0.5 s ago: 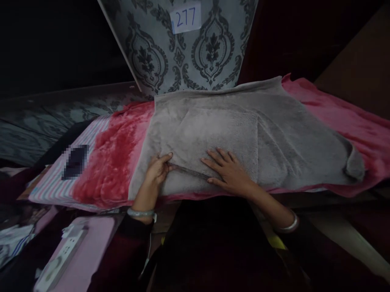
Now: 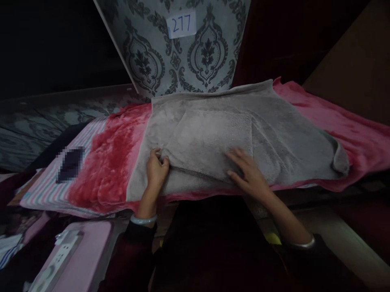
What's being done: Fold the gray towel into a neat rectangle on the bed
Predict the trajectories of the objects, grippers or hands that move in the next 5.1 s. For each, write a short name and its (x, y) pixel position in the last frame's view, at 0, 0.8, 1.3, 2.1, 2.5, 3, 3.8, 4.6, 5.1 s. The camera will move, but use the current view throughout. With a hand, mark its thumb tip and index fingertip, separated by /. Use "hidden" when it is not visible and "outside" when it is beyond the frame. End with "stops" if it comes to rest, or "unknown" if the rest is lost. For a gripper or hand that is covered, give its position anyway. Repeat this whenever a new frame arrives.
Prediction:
folded gray towel: (211, 145) (214, 143) (213, 142) (218, 140) (217, 140) (216, 137) (219, 132) stops
left hand: (167, 158)/(162, 149) (200, 174)/(204, 162) (189, 166)/(199, 158) (207, 169)/(217, 161) (181, 129)/(179, 127) (189, 119)/(185, 111) (216, 141)/(220, 127) (215, 164)/(219, 147) (215, 170)/(220, 155)
right hand: (226, 173)/(224, 154) (242, 161)/(242, 152) (245, 147)/(244, 143) (246, 121)/(246, 115) (247, 124)/(248, 122) (241, 118)/(240, 114) (244, 129)/(250, 119) (258, 142)/(262, 133) (228, 157)/(226, 145)

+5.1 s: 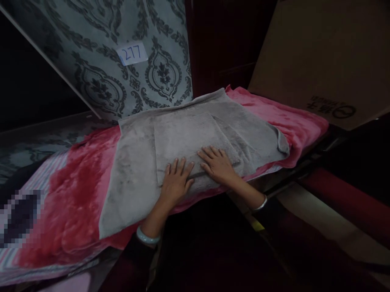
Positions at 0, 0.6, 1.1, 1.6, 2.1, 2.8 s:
left hand: (191, 178)/(193, 162) (171, 180)/(169, 168) (169, 180)/(168, 168) (169, 179)/(168, 168) (170, 180)/(168, 168) (168, 181)/(161, 166)
right hand: (200, 163)/(196, 152) (203, 163)/(199, 153) (209, 166)/(203, 157) (231, 151)/(233, 140) (218, 157)/(220, 157) (200, 160)/(204, 159)

